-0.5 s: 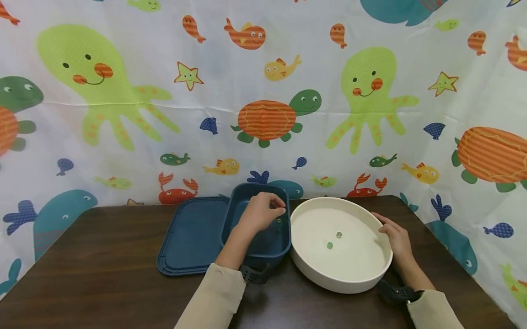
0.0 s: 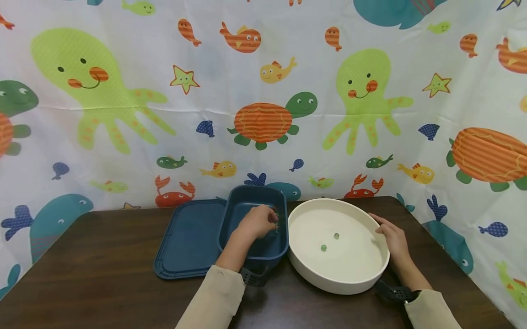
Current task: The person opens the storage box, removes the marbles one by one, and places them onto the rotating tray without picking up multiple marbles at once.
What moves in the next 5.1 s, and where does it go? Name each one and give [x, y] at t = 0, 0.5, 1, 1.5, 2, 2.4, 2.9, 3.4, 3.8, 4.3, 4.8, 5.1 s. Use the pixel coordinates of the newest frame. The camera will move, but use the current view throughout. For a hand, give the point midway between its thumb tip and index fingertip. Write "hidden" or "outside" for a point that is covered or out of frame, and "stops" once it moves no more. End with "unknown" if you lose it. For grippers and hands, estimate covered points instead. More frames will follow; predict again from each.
left hand: [262, 223] [259, 228] [260, 231] [264, 224] [282, 222] [300, 228] [308, 233] [308, 234] [309, 230] [291, 212] [267, 209] [259, 214]

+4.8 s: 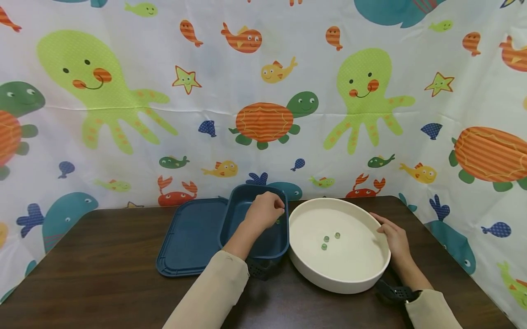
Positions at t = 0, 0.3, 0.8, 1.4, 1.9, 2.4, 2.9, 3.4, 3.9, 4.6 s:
left hand: [268, 208] [261, 213] [260, 220] [261, 226] [260, 221] [273, 211] [297, 220] [305, 231] [308, 233] [285, 202]

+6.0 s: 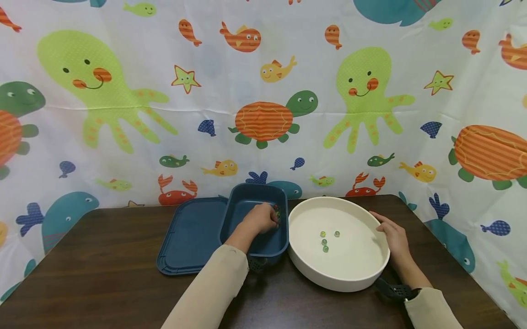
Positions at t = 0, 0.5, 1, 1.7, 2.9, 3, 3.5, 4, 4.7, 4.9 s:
left hand: [261, 224] [261, 225] [263, 217] [292, 210] [308, 227] [308, 228] [308, 228] [294, 208] [261, 205] [260, 210]

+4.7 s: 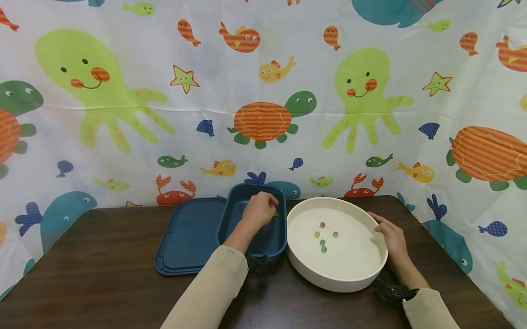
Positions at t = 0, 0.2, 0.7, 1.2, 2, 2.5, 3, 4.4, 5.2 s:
left hand: [260, 205] [259, 211] [260, 218] [259, 225] [258, 225] [259, 218] [271, 208] [312, 231] [311, 222]

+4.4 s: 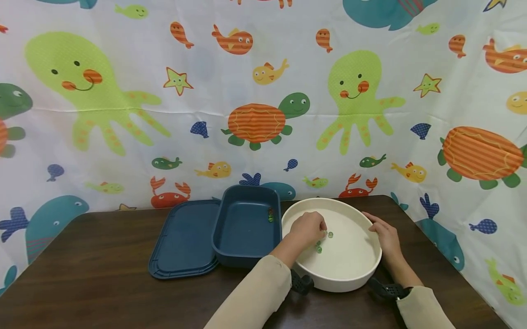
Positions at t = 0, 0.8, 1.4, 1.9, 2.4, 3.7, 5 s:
left hand: [307, 231] [306, 222] [270, 205] [255, 210] [252, 217] [252, 219] [294, 221]

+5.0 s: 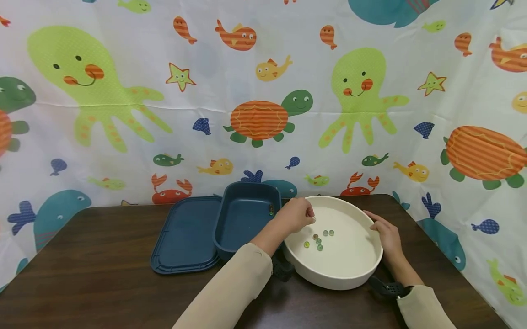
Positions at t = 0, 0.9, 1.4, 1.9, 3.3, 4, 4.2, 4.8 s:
left hand: [296, 219] [295, 226] [280, 204] [256, 206] [255, 216] stops

